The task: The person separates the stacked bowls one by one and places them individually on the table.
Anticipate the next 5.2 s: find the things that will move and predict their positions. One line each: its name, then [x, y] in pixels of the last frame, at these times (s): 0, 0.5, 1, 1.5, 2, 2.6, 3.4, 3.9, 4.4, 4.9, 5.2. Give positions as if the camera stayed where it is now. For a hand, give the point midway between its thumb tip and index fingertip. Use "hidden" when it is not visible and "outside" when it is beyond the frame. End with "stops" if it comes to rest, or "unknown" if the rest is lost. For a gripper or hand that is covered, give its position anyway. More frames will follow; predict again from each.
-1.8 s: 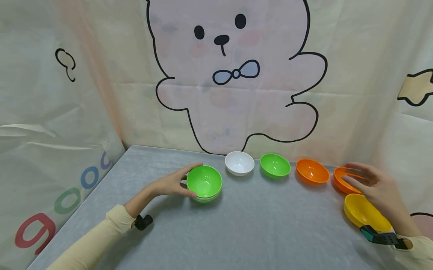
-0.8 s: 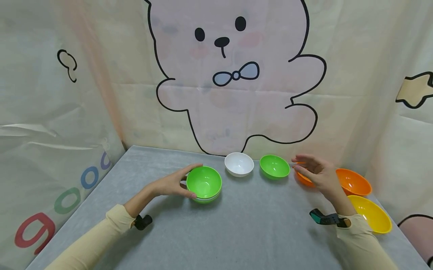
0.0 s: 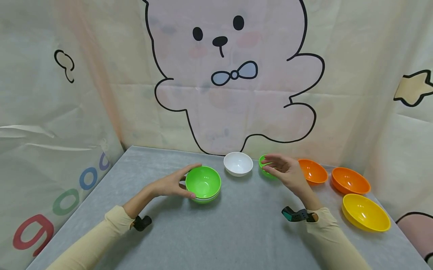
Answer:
green plastic bowl: [204, 182] [204, 182] [204, 182] [204, 182] [204, 182] [204, 182] [203, 183] [204, 182] [206, 179] [214, 174] [221, 174]
right hand: [268, 165] [249, 170] [235, 175] [226, 177] [219, 180] [210, 182] [209, 182] [208, 183] [212, 179] [219, 176] [227, 176]

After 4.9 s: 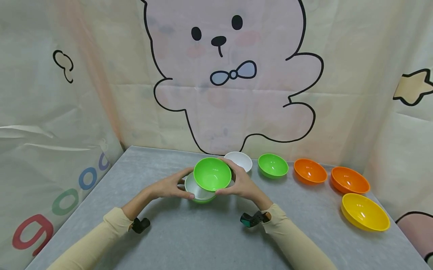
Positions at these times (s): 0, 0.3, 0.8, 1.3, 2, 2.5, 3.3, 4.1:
green plastic bowl: [212, 174] [220, 174] [231, 175] [243, 177] [257, 183] [267, 185] [287, 192] [305, 198]
right hand: [218, 175] [226, 175] [237, 177] [250, 179] [264, 184] [274, 186] [295, 193] [311, 200]

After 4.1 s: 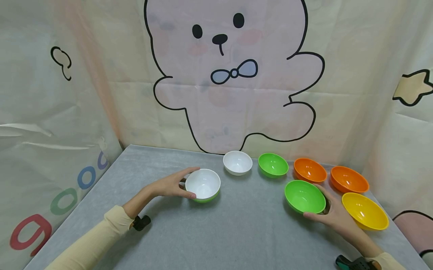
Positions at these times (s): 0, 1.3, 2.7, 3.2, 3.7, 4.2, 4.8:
green plastic bowl: [305, 197] [315, 200] stops
right hand: [311, 199] [324, 200] [326, 183] [320, 175] [297, 175] [281, 176] [267, 177]

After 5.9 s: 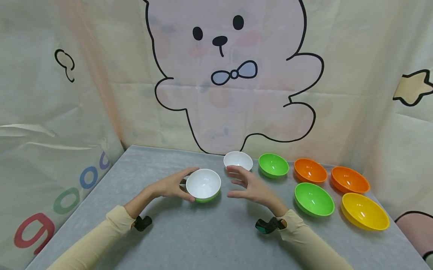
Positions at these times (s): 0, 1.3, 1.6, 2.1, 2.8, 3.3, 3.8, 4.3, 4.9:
white plastic bowl: [204, 184] [203, 184] [203, 184] [204, 184] [209, 177] [218, 176] [226, 180] [240, 179] [250, 184]
right hand: [230, 182] [209, 183] [208, 184] [208, 184] [214, 177] [223, 177] [231, 180] [245, 179] [255, 184]

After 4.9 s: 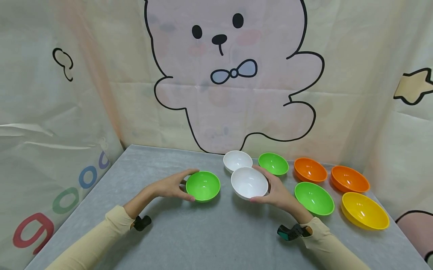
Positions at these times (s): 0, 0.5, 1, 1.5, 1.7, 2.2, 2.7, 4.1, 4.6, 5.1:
white plastic bowl: [250, 184] [258, 187] [265, 192] stops
green plastic bowl: [203, 186] [203, 186] [203, 186] [203, 186] [203, 186] [203, 186] [203, 186] [214, 183] [220, 184] [225, 185]
left hand: [200, 185] [200, 185] [199, 185] [199, 185] [199, 185] [199, 185] [202, 186] [214, 183] [220, 183] [225, 185]
right hand: [254, 183] [264, 187] [270, 191] [272, 191] stops

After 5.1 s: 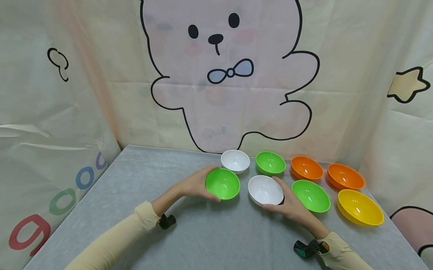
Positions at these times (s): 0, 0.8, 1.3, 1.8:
green plastic bowl: [223, 184] [227, 186] [229, 187] [230, 189]
left hand: [223, 184] [229, 187] stops

